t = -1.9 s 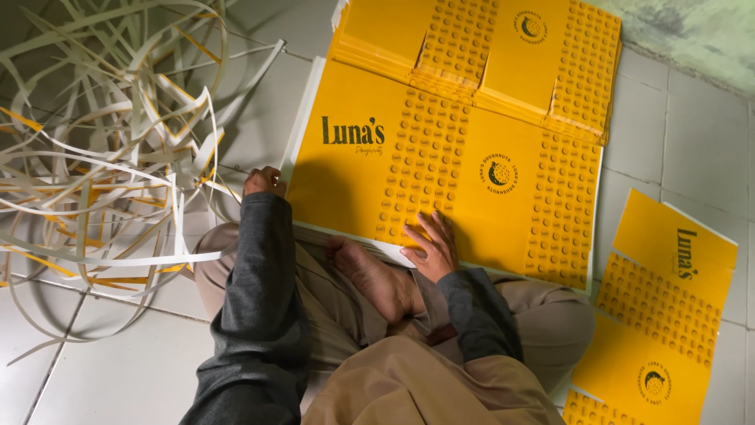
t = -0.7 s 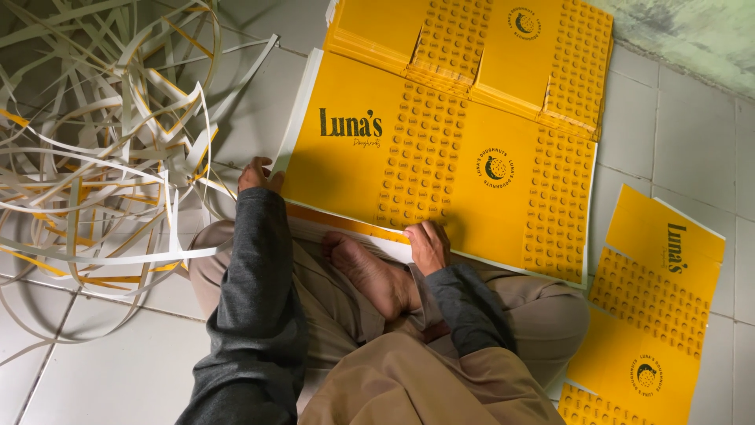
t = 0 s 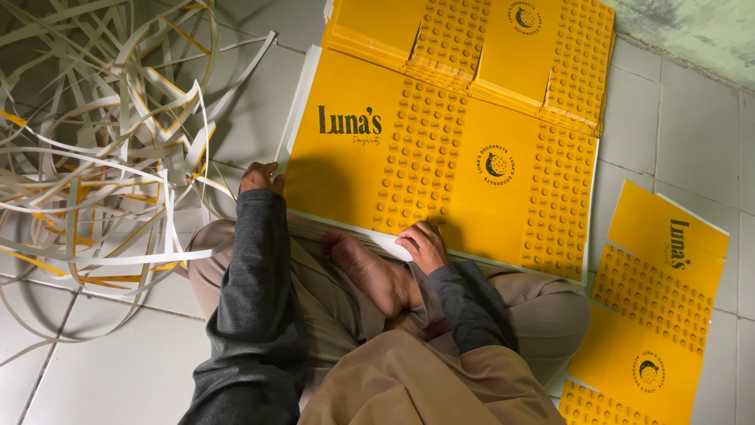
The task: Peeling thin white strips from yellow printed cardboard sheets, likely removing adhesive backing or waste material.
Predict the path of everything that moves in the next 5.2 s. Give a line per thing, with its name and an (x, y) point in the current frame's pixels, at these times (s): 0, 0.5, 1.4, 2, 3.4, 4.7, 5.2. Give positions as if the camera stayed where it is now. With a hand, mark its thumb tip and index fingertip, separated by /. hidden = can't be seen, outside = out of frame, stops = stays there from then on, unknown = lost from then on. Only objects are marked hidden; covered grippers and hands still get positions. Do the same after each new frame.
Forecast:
yellow Luna's cardboard sheet: (436, 163) (439, 162) (497, 163) (489, 172) (480, 170) (449, 168) (418, 157)
long white cardboard strip: (297, 111) (298, 112) (342, 144) (358, 151) (316, 169) (311, 199) (256, 173)
left hand: (281, 176)/(277, 164) (283, 176)/(281, 164) (337, 195)/(334, 189) (350, 195)/(346, 198) (332, 187)/(322, 178) (309, 194)/(310, 193) (233, 173)/(240, 167)
right hand: (395, 239)/(401, 236) (395, 240)/(401, 237) (500, 234)/(482, 224) (364, 192)/(354, 171) (363, 152)/(360, 134) (413, 237)/(413, 235) (430, 241)/(433, 232)

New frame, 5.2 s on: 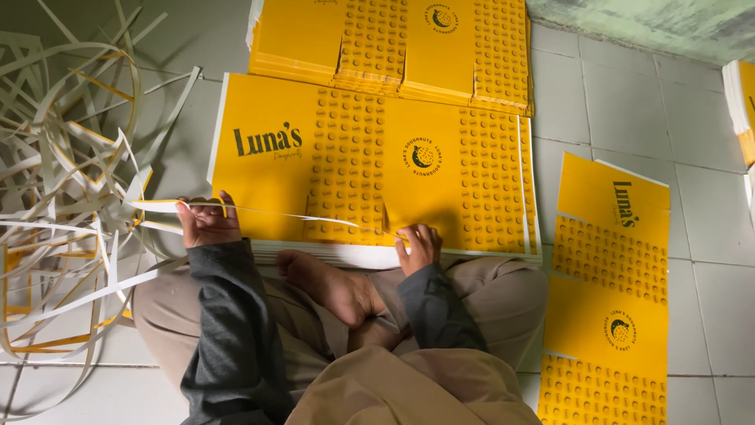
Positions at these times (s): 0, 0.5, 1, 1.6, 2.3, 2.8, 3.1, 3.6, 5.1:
yellow Luna's cardboard sheet: (368, 163) (367, 159) (362, 158) (331, 140) (324, 138) (315, 164) (320, 169) (323, 167) (336, 164)
long white cardboard strip: (206, 205) (220, 211) (291, 138) (275, 190) (252, 201) (314, 219) (319, 246) (324, 252) (87, 242)
left hand: (180, 209)/(186, 201) (172, 214)/(177, 205) (361, 234)/(354, 220) (283, 204)/(295, 215) (253, 207)/(268, 215) (407, 250)/(400, 219) (413, 248)/(410, 216) (416, 248)/(414, 213) (26, 279)/(31, 243)
right hand: (394, 241)/(394, 232) (370, 233)/(367, 233) (366, 240)/(362, 238) (415, 238)/(414, 233) (474, 238)/(479, 225) (474, 225)/(477, 213) (493, 227)/(489, 218) (480, 183)/(484, 184) (480, 227)/(493, 214)

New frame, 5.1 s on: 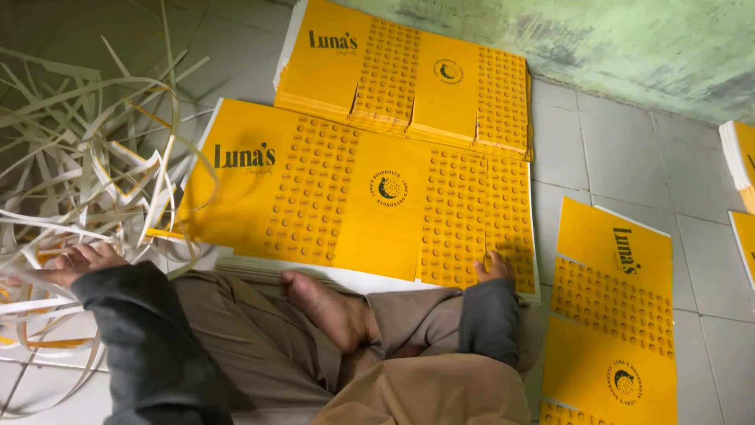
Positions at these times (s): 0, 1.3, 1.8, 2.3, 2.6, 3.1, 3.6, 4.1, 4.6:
yellow Luna's cardboard sheet: (340, 191) (409, 148) (406, 82) (403, 69) (409, 80) stops
left hand: (40, 269)/(51, 238) (279, 189)/(264, 161) (287, 112)/(282, 92) (287, 108)/(275, 87) (264, 207)/(241, 182) (255, 237)/(240, 223) (244, 226)/(237, 216) stops
right hand: (473, 258)/(487, 247) (544, 220)/(559, 220) (531, 146)/(540, 146) (518, 132)/(540, 127) (465, 196)/(470, 180) (475, 269)/(491, 245) (493, 263)/(515, 247) (480, 265)/(497, 246) (482, 267)/(497, 247)

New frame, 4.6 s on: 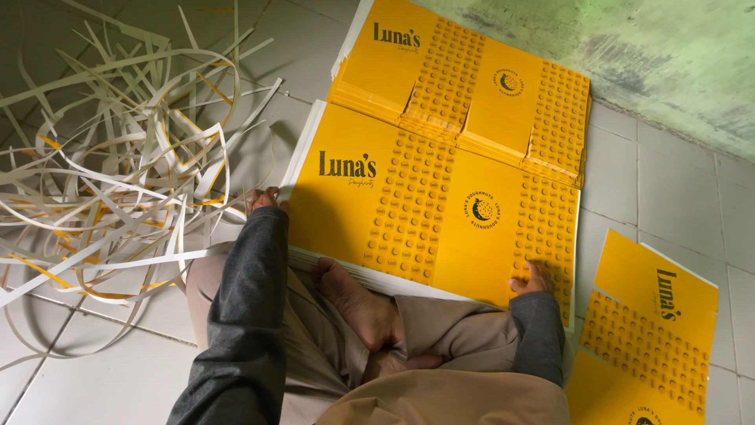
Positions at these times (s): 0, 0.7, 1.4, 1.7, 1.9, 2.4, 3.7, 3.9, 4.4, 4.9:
yellow Luna's cardboard sheet: (431, 208) (434, 206) (473, 221) (474, 221) (474, 218) (452, 210) (404, 190) (403, 190) (378, 174) (368, 162)
long white cardboard strip: hidden (301, 146) (350, 170) (322, 176) (340, 190) (309, 166) (259, 218) (288, 210) (314, 197) (308, 199)
left hand: (284, 202)/(278, 191) (291, 200)/(289, 193) (330, 210)/(327, 213) (333, 222)/(326, 222) (337, 235)/(332, 230) (311, 225)/(312, 226) (226, 197)/(222, 181) (247, 195)/(280, 177) (350, 219)/(356, 233) (317, 203)/(323, 219)
right hand: (510, 279)/(528, 261) (509, 271)/(525, 256) (347, 233)/(347, 214) (349, 225)/(344, 198) (349, 227)/(347, 207) (349, 250)/(343, 236) (389, 254)/(393, 253) (395, 250)/(397, 258) (429, 268)/(430, 266) (444, 261)/(451, 254)

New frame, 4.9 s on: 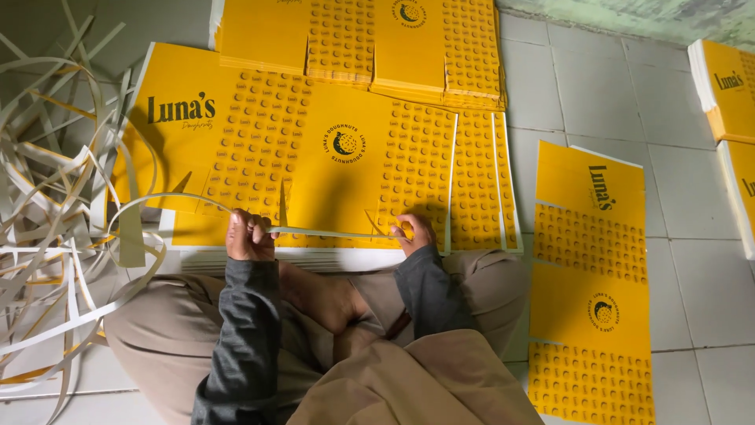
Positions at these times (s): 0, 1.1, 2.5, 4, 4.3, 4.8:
yellow Luna's cardboard sheet: (289, 144) (292, 141) (287, 143) (298, 147) (289, 151) (372, 169)
long white cardboard strip: (224, 208) (238, 131) (254, 216) (125, 173) hidden hidden
left hand: (232, 212)/(246, 227) (348, 241)/(337, 209) (355, 247)/(353, 218) (161, 198)/(145, 193) (301, 219)/(291, 196) (242, 209)/(208, 195)
right hand: (394, 227)/(399, 217) (448, 218)/(450, 212) (467, 162)/(467, 163) (421, 232)/(456, 210) (427, 225)/(443, 211) (526, 236)/(539, 219)

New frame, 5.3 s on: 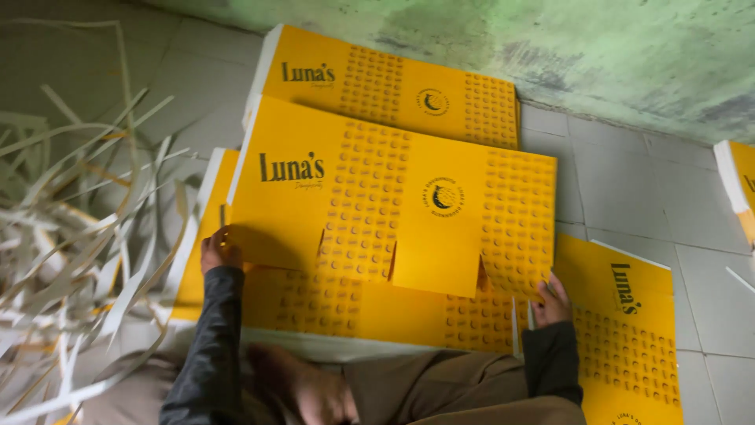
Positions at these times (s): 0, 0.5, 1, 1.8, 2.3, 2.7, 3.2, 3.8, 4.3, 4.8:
yellow Luna's cardboard sheet: (392, 198) (384, 120) (383, 96) (385, 100) (384, 97) (384, 97) (383, 101) (380, 97) (389, 105) (389, 105)
yellow Luna's cardboard sheet: (348, 307) (348, 307) (348, 307) (348, 307) (348, 307) (348, 307) (348, 307) (348, 307) (348, 307) (371, 234)
left hand: (235, 242)/(226, 223) (249, 166)/(241, 151) (272, 138)/(247, 114) (270, 147)/(253, 125) (279, 138)/(254, 114) (279, 142)/(255, 115) (276, 160)/(261, 121) (279, 159)/(259, 126) (210, 280)/(176, 262) (190, 265)/(183, 261)
right hand: (538, 278)/(550, 272) (521, 195)/(528, 194) (513, 163)/(519, 161) (495, 178)/(501, 161) (492, 175)/(500, 161) (496, 175)/(506, 163) (493, 183)/(507, 165) (494, 183)/(511, 172) (337, 297)/(333, 276) (309, 328)/(304, 305)

